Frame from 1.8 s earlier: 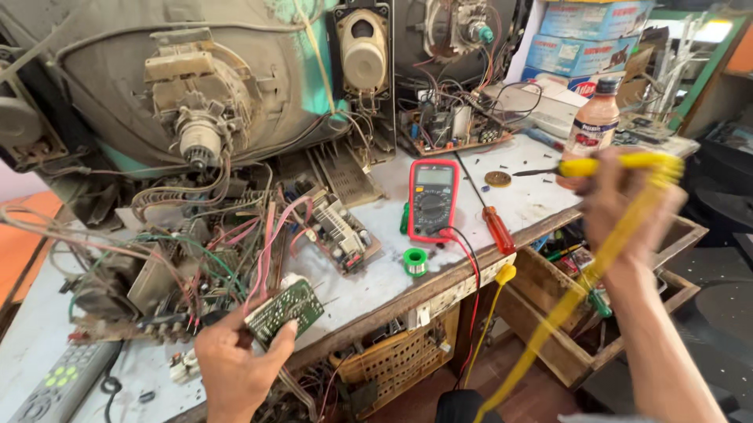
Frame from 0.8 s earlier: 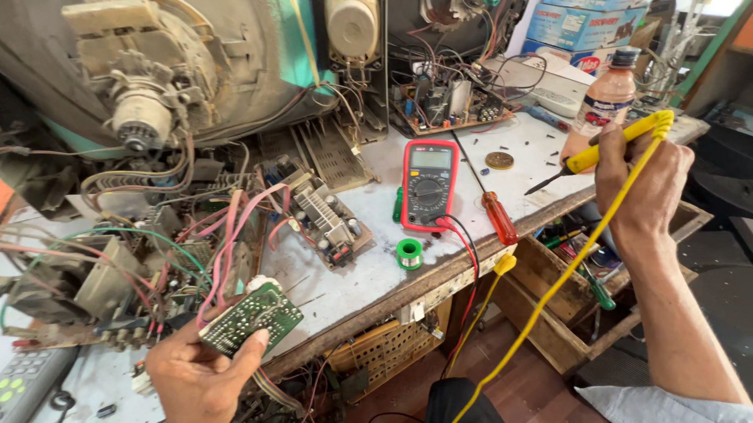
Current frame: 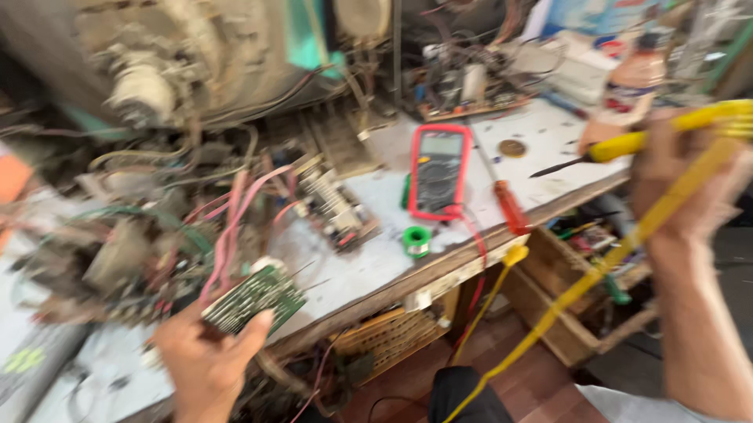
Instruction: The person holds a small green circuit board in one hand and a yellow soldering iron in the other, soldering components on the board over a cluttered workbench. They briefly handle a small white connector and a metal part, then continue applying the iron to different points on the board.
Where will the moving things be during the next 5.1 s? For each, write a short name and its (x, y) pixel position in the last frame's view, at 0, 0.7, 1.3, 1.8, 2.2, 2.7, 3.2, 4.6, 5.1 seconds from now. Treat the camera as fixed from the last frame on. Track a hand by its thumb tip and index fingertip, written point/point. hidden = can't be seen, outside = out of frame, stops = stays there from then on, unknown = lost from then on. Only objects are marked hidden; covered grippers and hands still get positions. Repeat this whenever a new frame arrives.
small green circuit board: (255, 302) (262, 285) (262, 282) (259, 280) (261, 272) (265, 269) stops
yellow soldering iron: (618, 147) (423, 240) (390, 246) (377, 246) (440, 236) (430, 262) (415, 256) (405, 254) (405, 256)
left hand: (264, 314)/(252, 284) (271, 300)/(257, 268) (270, 297)/(256, 263) (268, 293)/(254, 259) (268, 284)/(260, 259) (271, 279)/(266, 257) stops
right hand: (658, 130)/(640, 145) (439, 208)/(426, 226) (401, 214)/(393, 232) (389, 211)/(380, 228) (490, 218)/(464, 231) (476, 262)/(454, 264) (457, 253)/(433, 257) (445, 250)/(425, 256) (446, 253)/(426, 255)

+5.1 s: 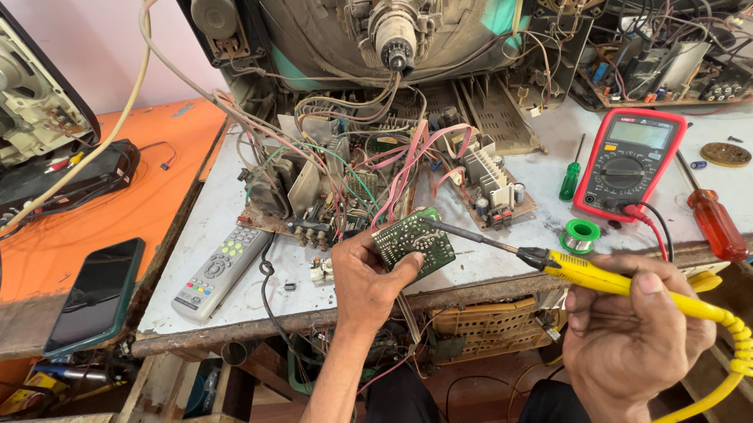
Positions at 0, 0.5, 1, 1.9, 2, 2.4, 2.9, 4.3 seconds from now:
yellow soldering iron: (582, 271) (584, 270) (616, 290) (558, 341) (558, 340) (558, 333) (558, 338) (590, 273)
right hand: (653, 285)/(615, 278) (659, 284)/(618, 281) (694, 317)/(648, 311) (592, 362)/(583, 330) (588, 364)/(579, 331) (597, 351)/(589, 329) (599, 359)/(590, 333) (631, 257)/(606, 253)

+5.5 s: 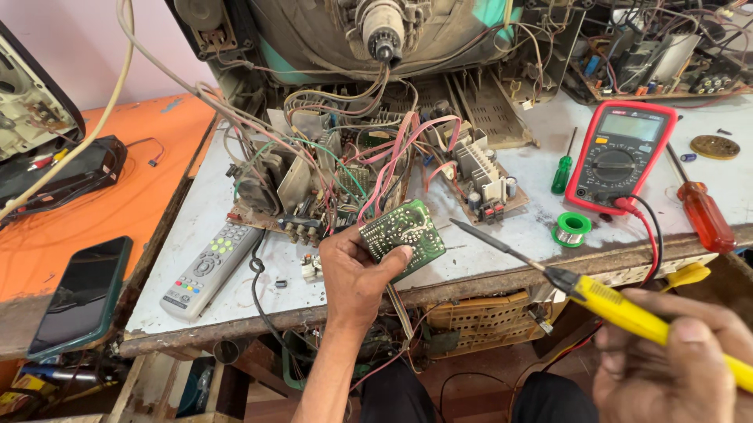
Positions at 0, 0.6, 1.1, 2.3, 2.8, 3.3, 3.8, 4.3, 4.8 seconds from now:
yellow soldering iron: (612, 307) (582, 295) (578, 297) (579, 300) (580, 297) (581, 296) (580, 297) (577, 300) (582, 304)
right hand: (698, 328)/(652, 316) (648, 314)/(610, 300) (645, 313)/(606, 302) (648, 319)/(608, 305) (649, 314)/(606, 305) (648, 318)/(608, 304) (653, 313)/(610, 300) (654, 316)/(615, 310) (662, 326)/(621, 312)

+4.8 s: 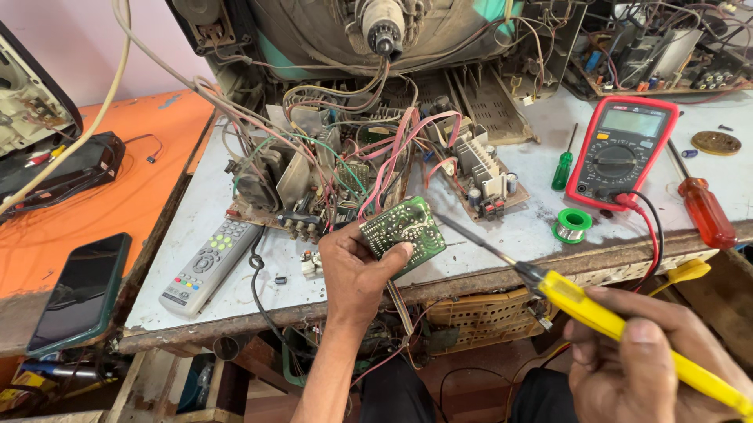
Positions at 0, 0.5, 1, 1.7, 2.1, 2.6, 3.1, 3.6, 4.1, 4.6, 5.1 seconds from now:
small green circuit board: (402, 235) (387, 241) (386, 243) (395, 234) (404, 234) (405, 231) (408, 228) stops
yellow soldering iron: (576, 302) outside outside outside outside (628, 175) (613, 153) (617, 156) (607, 162) (619, 161) (747, 247)
green spool of solder wire: (572, 226) (572, 226) (572, 226) (572, 226) (572, 226) (576, 215) (566, 206) (570, 204) (567, 207) (567, 208) (573, 206)
left hand: (406, 246)/(406, 228) (390, 254)/(387, 231) (391, 257)/(384, 229) (399, 245)/(395, 224) (407, 244)/(403, 224) (411, 242)/(405, 216) (412, 239)/(410, 221) (413, 240)/(411, 219) (413, 240)/(411, 219) (412, 241)/(410, 223) (418, 238)/(412, 210)
right hand: (654, 324)/(615, 310) outside outside outside (750, 253)/(739, 228) (573, 221)/(603, 199) (560, 207)/(591, 179) (584, 207)/(603, 182) (562, 224)/(590, 189) (587, 211)/(601, 186) outside

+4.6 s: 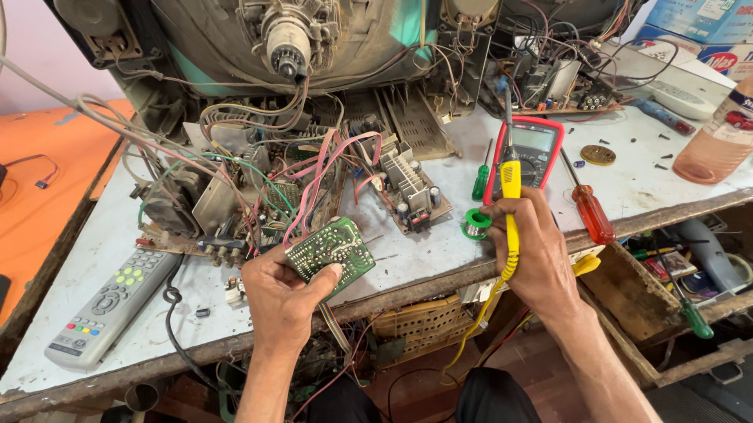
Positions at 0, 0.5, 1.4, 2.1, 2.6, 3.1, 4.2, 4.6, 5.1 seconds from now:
small green circuit board: (329, 256) (333, 253) (335, 257) (343, 252) stops
yellow soldering iron: (512, 183) (599, 260) (547, 251) (540, 317) (491, 324) (481, 319) (485, 306) stops
left hand: (334, 267)/(332, 250) (340, 264)/(333, 236) (343, 269)/(338, 242) (348, 264)/(345, 242) (349, 263)/(346, 244) (348, 264)/(345, 247) (349, 268)/(346, 246) stops
right hand: (492, 228)/(499, 206) (650, 255)/(604, 235) (575, 232)/(547, 237) (591, 308)/(557, 305) (528, 316)/(498, 308) (517, 310)/(490, 299) (517, 294)/(488, 289) stops

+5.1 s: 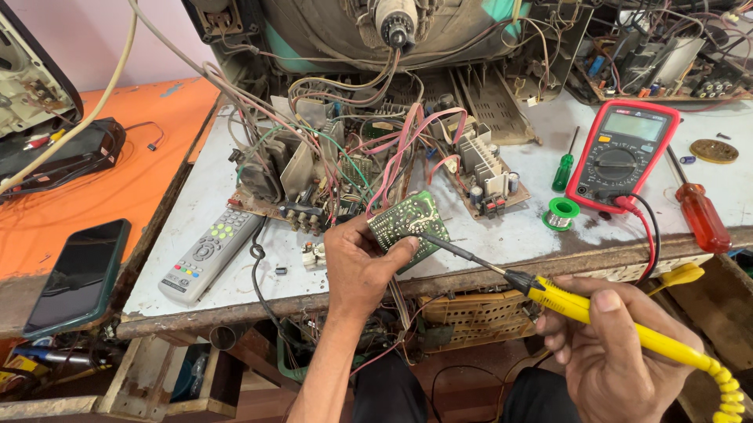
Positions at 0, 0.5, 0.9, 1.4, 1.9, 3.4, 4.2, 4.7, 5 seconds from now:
yellow soldering iron: (565, 302) (559, 327) (546, 327) (553, 328) (551, 331) (602, 333) (602, 292) (595, 288) (586, 281)
right hand: (610, 292)/(569, 281) (595, 319)/(567, 311) (580, 320)/(561, 305) (585, 325)/(568, 308) (580, 326)/(562, 311) (651, 332)/(620, 314) (625, 276)/(612, 273) (620, 273)/(607, 278) (606, 264)/(590, 258)

